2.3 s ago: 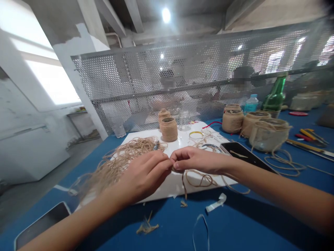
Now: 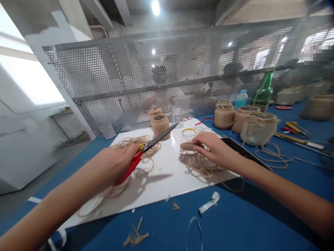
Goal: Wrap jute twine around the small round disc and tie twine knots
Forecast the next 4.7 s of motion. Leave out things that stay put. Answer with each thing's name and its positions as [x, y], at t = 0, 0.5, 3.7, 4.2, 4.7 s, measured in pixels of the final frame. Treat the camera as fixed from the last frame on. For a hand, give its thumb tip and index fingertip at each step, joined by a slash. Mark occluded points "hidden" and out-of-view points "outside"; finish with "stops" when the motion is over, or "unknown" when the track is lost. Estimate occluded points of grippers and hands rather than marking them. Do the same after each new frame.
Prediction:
round twine-covered disc with red rim: [190, 146] [189, 149] [192, 151] [191, 151] [179, 163]
scissors with red and yellow handles: [144, 149] [151, 157] hidden [149, 153] [145, 164]
length of jute twine: [200, 167] [201, 169] [207, 171] [208, 171] [182, 153]
left hand: [132, 158]/[137, 155] [138, 162]/[141, 160] unknown
right hand: [192, 148]/[194, 148] [194, 151]/[193, 151] [198, 152]/[195, 153] [199, 152]/[196, 154] [191, 164]/[188, 166]

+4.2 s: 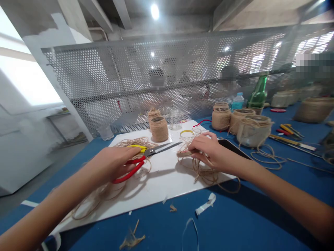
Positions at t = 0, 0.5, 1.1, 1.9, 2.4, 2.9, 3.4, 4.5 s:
round twine-covered disc with red rim: [187, 153] [175, 164] [166, 177] [166, 182] [167, 185] [166, 184] [165, 185] [167, 186]
scissors with red and yellow handles: [146, 154] [141, 166] [135, 165] stops
length of jute twine: [202, 172] [179, 155] stops
left hand: [135, 159]/[139, 155] [142, 166]/[144, 165] [156, 190]/[162, 188] [153, 189]/[160, 182] [153, 197]/[160, 186] [148, 203]/[162, 190] [152, 200]/[164, 187] [152, 198]/[161, 188]
right hand: [194, 153]/[192, 156] [187, 165]/[184, 168] [180, 180]/[174, 185] [182, 189]/[174, 191] [183, 193]/[174, 193] [181, 195]/[172, 194] [182, 194]/[166, 188] [183, 194]/[171, 187]

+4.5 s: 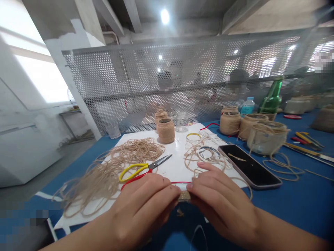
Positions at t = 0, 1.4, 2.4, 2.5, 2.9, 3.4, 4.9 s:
round twine-covered disc with red rim: [182, 190] [179, 191] [179, 188] [180, 189] [176, 188] [175, 202] [166, 191]
left hand: [166, 201]/[177, 192] [170, 213]/[179, 206] [170, 200]/[177, 207] [170, 203]/[176, 208] [170, 203]/[172, 210] [174, 183]/[177, 190] [169, 213]/[178, 176]
right hand: [197, 200]/[187, 192] [198, 213]/[186, 208] [192, 212]/[185, 216] [194, 219]/[185, 219] [194, 208]/[183, 206] [184, 191]/[187, 199] [191, 172]/[184, 162]

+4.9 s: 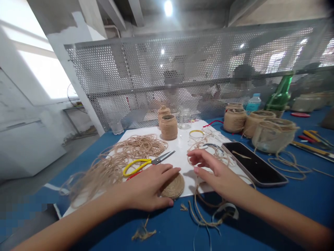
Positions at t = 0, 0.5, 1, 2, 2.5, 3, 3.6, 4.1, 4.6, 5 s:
round twine-covered disc with red rim: [172, 185] [170, 178] [169, 174] [171, 178] [173, 181] stops
length of jute twine: [201, 192] [201, 192] [201, 192] [186, 164] [183, 138] [184, 99] [197, 37] [205, 91] [176, 140] [188, 134]
left hand: [174, 207]/[183, 172] [168, 197]/[177, 162] [166, 182]/[173, 156] [190, 168]/[190, 151] [141, 113]/[148, 119] [116, 104]/[130, 110] [196, 102]/[236, 129] [170, 112]/[170, 137] [126, 112]/[128, 109] [186, 135]/[187, 141]
right hand: [197, 168]/[189, 157] [195, 170]/[188, 162] [201, 163]/[193, 162] [190, 157]/[187, 161] [220, 131]/[220, 138] [263, 84]/[257, 94] outside/[220, 19] [252, 73]/[244, 81] unknown

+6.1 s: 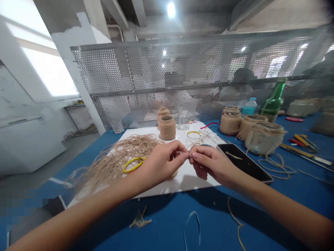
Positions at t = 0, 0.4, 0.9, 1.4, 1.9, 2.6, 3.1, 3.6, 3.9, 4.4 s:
length of jute twine: [189, 153] [189, 155] [187, 155] [188, 159] [193, 155] [193, 157] [195, 154] [193, 161] stops
left hand: [188, 155]/[186, 159] [186, 158]/[185, 157] [184, 158]/[184, 160] [187, 158]/[186, 163] [190, 154]/[189, 157] [189, 165]/[188, 164] [188, 161]/[190, 160] [191, 161]/[191, 171] [189, 159]/[190, 168] [192, 160]/[193, 170]
right hand: [192, 153]/[192, 163] [191, 157]/[191, 165] [191, 157]/[189, 161] [191, 156]/[190, 160] [196, 154]/[197, 159] [193, 160]/[195, 166] [198, 153]/[199, 158] [198, 159]/[198, 164] [198, 160]/[194, 158] [200, 165]/[189, 163]

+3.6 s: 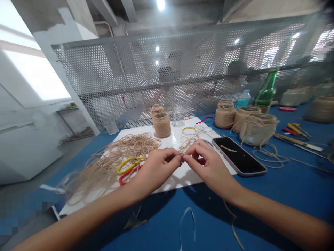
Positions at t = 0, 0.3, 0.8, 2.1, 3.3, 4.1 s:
length of jute twine: [182, 158] [182, 157] [180, 158] [182, 149] [173, 152] [180, 153]
left hand: [181, 158]/[181, 168] [179, 156]/[180, 165] [182, 157]/[183, 167] [176, 152]/[177, 157] [161, 133]/[161, 140] [178, 155]/[178, 158]
right hand: [187, 156]/[188, 161] [188, 156]/[184, 155] [190, 162]/[179, 160] [189, 145]/[191, 148] [184, 155]/[183, 159] [185, 158]/[181, 160]

